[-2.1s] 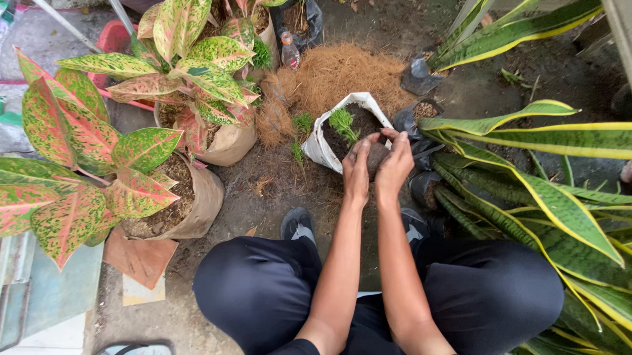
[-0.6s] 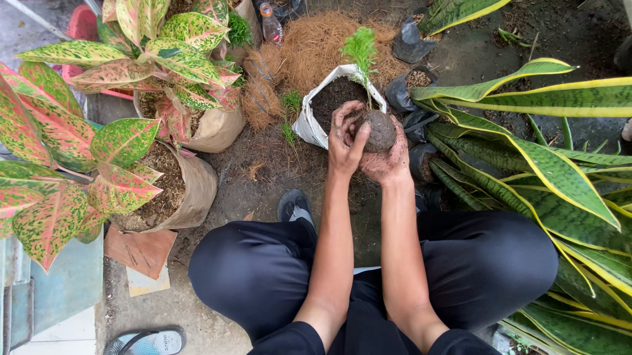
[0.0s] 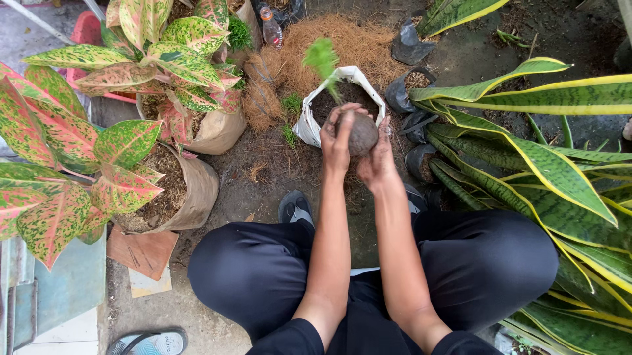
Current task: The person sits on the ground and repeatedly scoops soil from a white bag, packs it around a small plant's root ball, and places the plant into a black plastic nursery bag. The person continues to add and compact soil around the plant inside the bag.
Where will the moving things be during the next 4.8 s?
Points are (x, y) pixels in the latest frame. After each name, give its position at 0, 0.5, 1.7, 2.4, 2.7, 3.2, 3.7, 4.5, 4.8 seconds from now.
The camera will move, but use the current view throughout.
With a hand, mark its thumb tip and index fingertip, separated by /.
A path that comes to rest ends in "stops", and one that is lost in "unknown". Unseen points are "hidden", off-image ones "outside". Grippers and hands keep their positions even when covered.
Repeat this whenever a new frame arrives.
small green plant with soil ball: (359, 133) (360, 139) (363, 138) (361, 138) (363, 128) (365, 142) (376, 137) (365, 143) (351, 145)
left hand: (350, 113)/(358, 106) (348, 125)/(361, 124) (348, 120)/(345, 105) (345, 118)/(356, 118) (330, 113)/(345, 104) (356, 123)/(363, 124) (328, 116)/(355, 103) (337, 119)/(368, 123) (313, 133)/(345, 128)
right hand: (390, 123)/(361, 121) (391, 114)/(381, 99) (383, 120)/(364, 121) (393, 113)/(380, 106) (385, 119)/(378, 114) (390, 122)/(389, 110) (408, 127)/(390, 120) (404, 128)/(378, 114) (392, 130)/(380, 120)

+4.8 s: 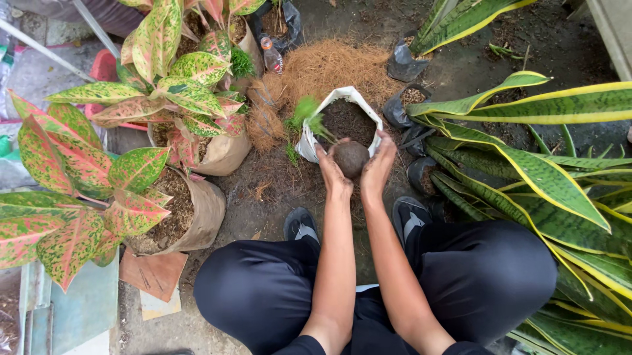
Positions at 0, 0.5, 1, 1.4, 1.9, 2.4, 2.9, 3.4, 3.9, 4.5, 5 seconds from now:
small green plant with soil ball: (351, 158) (365, 156) (354, 157) (376, 159) (352, 156) (370, 156) (374, 159) (369, 136) (367, 152) stops
left hand: (313, 147)/(345, 141) (317, 139)/(339, 125) (309, 152)/(333, 131) (316, 137)/(332, 124) (326, 146)/(347, 138) (345, 134)/(361, 135) (361, 147)/(342, 132) (368, 160)/(354, 138) (354, 137)/(344, 130) (332, 126)/(339, 133) (336, 130)/(333, 132)
right hand: (388, 141)/(378, 132) (385, 145)/(369, 140) (380, 146)/(365, 142) (397, 145)/(386, 142) (386, 140)/(381, 134) (399, 157)/(383, 152) (392, 153)/(379, 146) (389, 128)/(374, 122) (388, 143)/(371, 137) (390, 140)/(372, 134) (385, 137)/(369, 136)

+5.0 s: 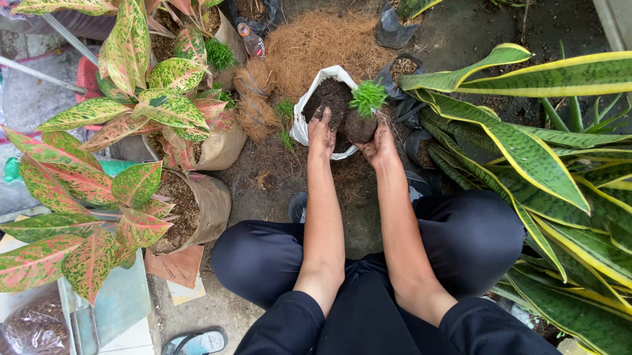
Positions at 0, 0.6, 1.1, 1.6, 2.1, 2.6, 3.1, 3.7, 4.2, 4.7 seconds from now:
small green plant with soil ball: (359, 126) (361, 128) (361, 128) (359, 129) (352, 124) (345, 122) (348, 120) (353, 132) stops
left hand: (328, 111)/(326, 112) (330, 110)/(329, 107) (323, 109)/(331, 116) (316, 114)/(332, 116) (317, 111)/(332, 104) (312, 102)/(328, 85) (319, 98)/(331, 82) (339, 97)/(342, 88) (333, 90)/(336, 87) (348, 98)/(337, 95)
right hand: (379, 112)/(364, 112) (380, 113)/(363, 113) (378, 114)/(364, 113) (376, 117)/(360, 116) (369, 106)/(357, 107) (363, 109)/(350, 109) (365, 108)/(348, 107) (363, 116)/(354, 113) stops

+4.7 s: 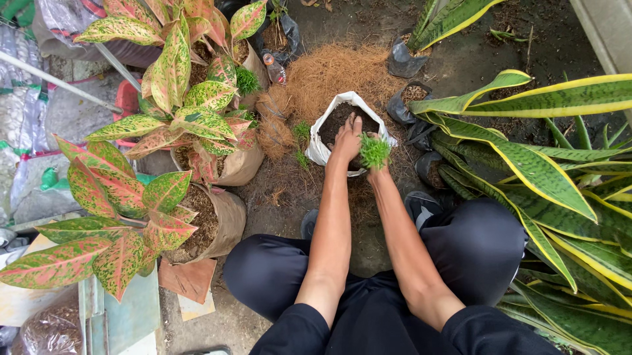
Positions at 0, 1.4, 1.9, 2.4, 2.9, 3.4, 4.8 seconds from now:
left hand: (358, 118)/(348, 116) (326, 111)/(352, 97) (338, 110)/(336, 106) (352, 111)/(334, 110) (346, 104)/(342, 103) (335, 108)/(342, 101) (351, 116)/(348, 112)

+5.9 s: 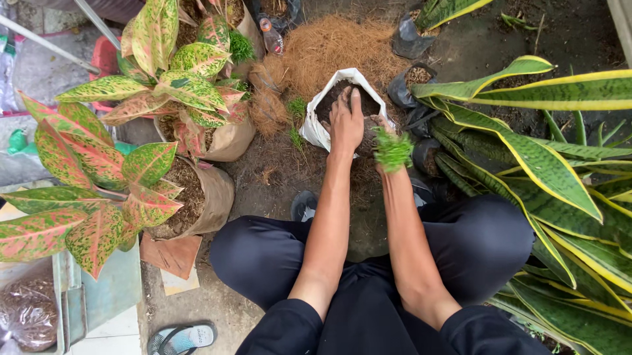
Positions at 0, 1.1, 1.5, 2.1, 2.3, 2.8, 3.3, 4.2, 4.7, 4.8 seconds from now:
small green plant with soil ball: (369, 138) (375, 137) (371, 135) (371, 133) (372, 137) (366, 130) (354, 127) (366, 112) (366, 121) (370, 123)
left hand: (355, 92)/(346, 87) (353, 92)/(347, 86) (339, 100)/(339, 89) (321, 104)/(323, 91) (337, 99)/(332, 89) (337, 100)/(372, 98) (336, 104)/(354, 104) (370, 98)/(368, 87) (367, 108)/(372, 101) (375, 114)/(380, 101)
right hand: (383, 119)/(374, 109) (381, 115)/(373, 119) (385, 124)/(368, 122) (388, 120)/(373, 119) (382, 117)/(371, 118) (390, 115)/(375, 110) (349, 130)/(362, 110) (378, 95)/(366, 92) (368, 99)/(366, 99) (375, 97)/(371, 97)

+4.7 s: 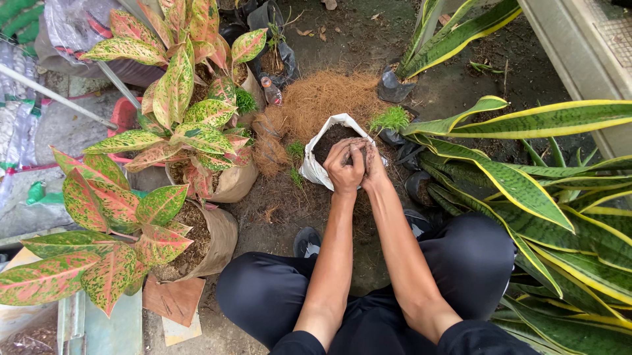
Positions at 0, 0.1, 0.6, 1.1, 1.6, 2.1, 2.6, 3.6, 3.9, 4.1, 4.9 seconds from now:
small green plant with soil ball: (355, 158) (359, 160) (361, 164) (356, 152) (359, 158) (345, 162) (375, 159) (355, 143) (366, 138) (378, 147) (374, 145)
left hand: (354, 146)/(359, 140) (361, 151)/(365, 140) (358, 155)/(364, 150) (333, 144)/(337, 131) (352, 146)/(361, 139) (317, 158)/(337, 147) (329, 136)/(339, 131) (351, 180)/(347, 164) (350, 178)/(348, 163) (349, 157)/(346, 146) (371, 166)/(358, 153)
right hand: (357, 139)/(354, 139) (362, 137)/(359, 137) (364, 137)/(354, 139) (367, 132)/(355, 133) (362, 137)/(356, 138) (359, 136)/(361, 135) (398, 143)/(379, 142) (372, 120)/(363, 117) (383, 115)/(375, 113) (394, 127)/(387, 128) (392, 127)/(379, 128)

